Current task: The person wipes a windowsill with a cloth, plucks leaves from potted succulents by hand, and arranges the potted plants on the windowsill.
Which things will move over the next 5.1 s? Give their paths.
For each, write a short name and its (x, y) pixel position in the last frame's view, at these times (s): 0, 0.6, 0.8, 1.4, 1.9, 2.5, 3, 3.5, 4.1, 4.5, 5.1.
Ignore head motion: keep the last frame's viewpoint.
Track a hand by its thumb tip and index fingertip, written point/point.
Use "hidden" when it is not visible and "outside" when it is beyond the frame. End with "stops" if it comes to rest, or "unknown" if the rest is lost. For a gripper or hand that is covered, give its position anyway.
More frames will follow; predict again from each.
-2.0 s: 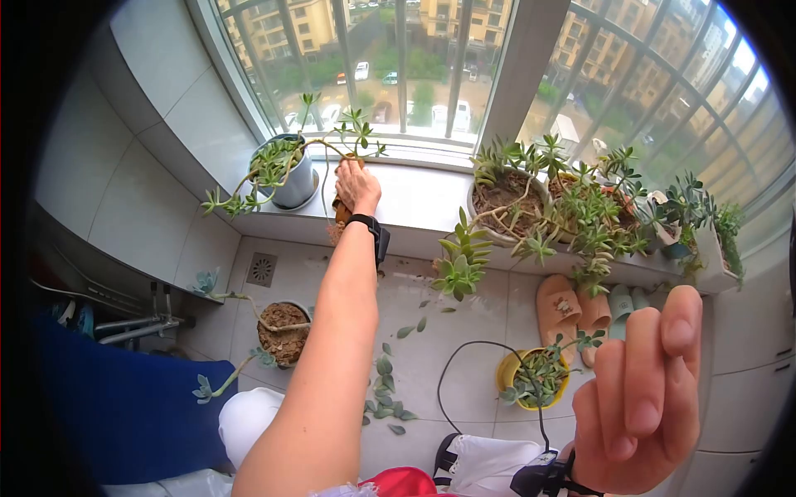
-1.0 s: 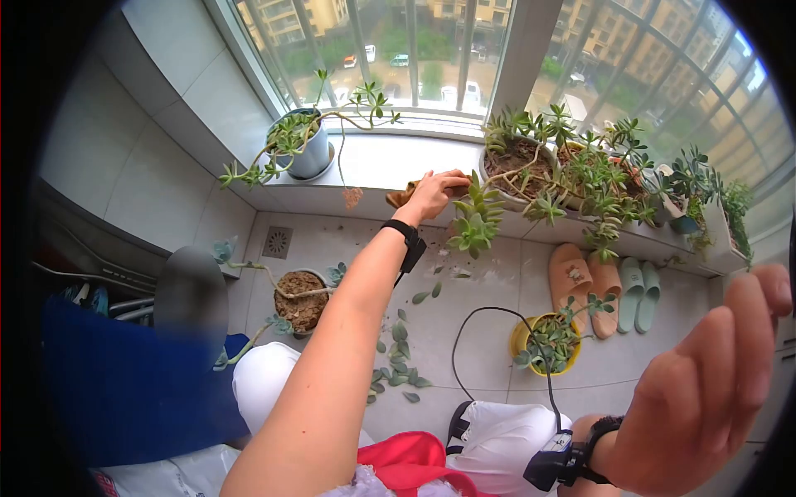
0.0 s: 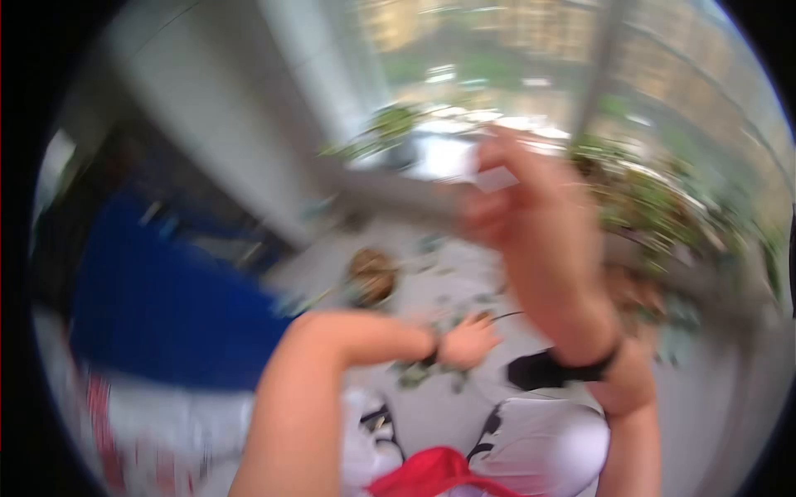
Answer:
brown cloth: (474, 322) hidden hidden hidden hidden hidden (471, 338) stops
left hand: (479, 357)/(492, 342) (489, 381)/(507, 375) (489, 384)/(506, 378) (484, 386)/(498, 380) (482, 386)/(495, 380) (482, 387)/(493, 381) (446, 390)/(456, 385) (406, 415)/(413, 409) (347, 295)/(349, 287) (336, 261)/(354, 267) (350, 270)/(361, 263)
right hand: (500, 137)/(469, 151) (271, 295)/(285, 288) (242, 304)/(254, 294) (234, 311)/(247, 299) (241, 301)/(253, 292) (254, 292)/(264, 285) (262, 293)/(269, 290) (393, 375)/(395, 382) (419, 309)/(420, 300) (388, 295)/(400, 264) (393, 292)/(413, 262)

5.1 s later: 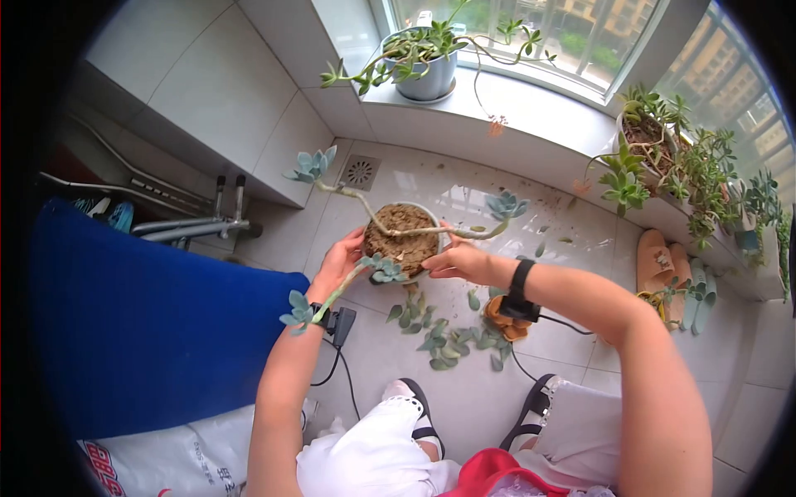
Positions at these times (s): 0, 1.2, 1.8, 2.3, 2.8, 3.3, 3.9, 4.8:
white pot with long-stemmed succulent: (403, 240) (608, 119) (574, 108) (558, 106) (558, 106) (565, 101) stops
left hand: (361, 237)/(372, 226) (495, 60)/(505, 72) (512, 55)/(513, 81) (501, 58)/(501, 88) (510, 67)/(509, 101) (529, 75)/(525, 98) (530, 83)/(542, 97) (530, 86)/(536, 100)
right hand: (425, 266)/(441, 223) (615, 127)/(606, 128) (584, 120)/(578, 120) (583, 103)/(570, 110) (592, 93)/(574, 96) (602, 91)/(585, 92) (574, 111)/(577, 114) (562, 132)/(572, 139)

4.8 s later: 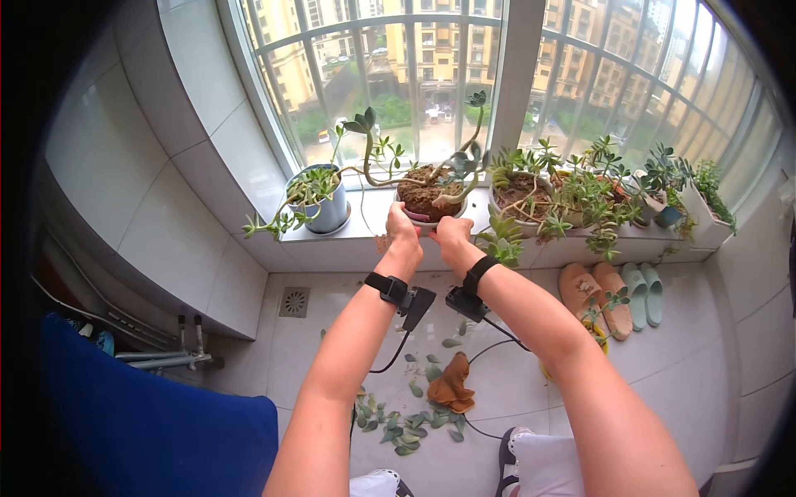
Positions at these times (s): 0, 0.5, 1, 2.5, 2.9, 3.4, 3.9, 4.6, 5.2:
left hand: (399, 199)/(409, 208) (405, 215)/(415, 220) (400, 210)/(411, 214) (422, 329)/(427, 328) (441, 382)/(448, 391) (437, 384)/(447, 402) (439, 389)/(446, 409) (440, 393)/(441, 411) (444, 397)/(444, 411)
right hand: (443, 224)/(456, 225) (438, 230)/(448, 229) (436, 229)/(447, 230) (411, 325)/(415, 303) (377, 383)/(388, 354) (380, 391)/(389, 368) (388, 393)/(394, 371) (389, 397)/(395, 379) (390, 400)/(395, 384)

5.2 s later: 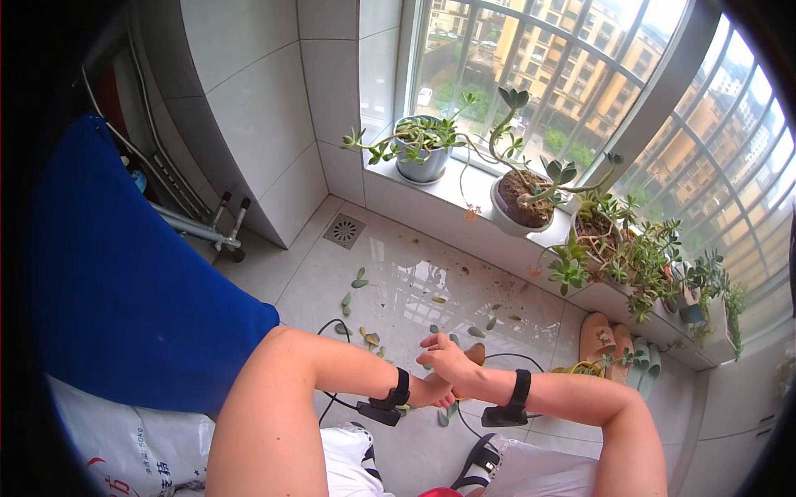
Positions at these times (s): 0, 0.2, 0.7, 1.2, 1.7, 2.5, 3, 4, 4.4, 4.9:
blue-gray pot with trailing succulent: (422, 149) (422, 149) (422, 149) (422, 149) (422, 149) (422, 149) (422, 149) (407, 145) stops
left hand: (456, 378)/(449, 391) (455, 380)/(450, 392) (455, 385)/(451, 395) (453, 391)/(451, 399) (431, 372)/(436, 370) (380, 190)/(382, 198) (382, 165)/(383, 158) (379, 149)/(385, 140) (374, 154)/(380, 149) (373, 149)/(377, 148)

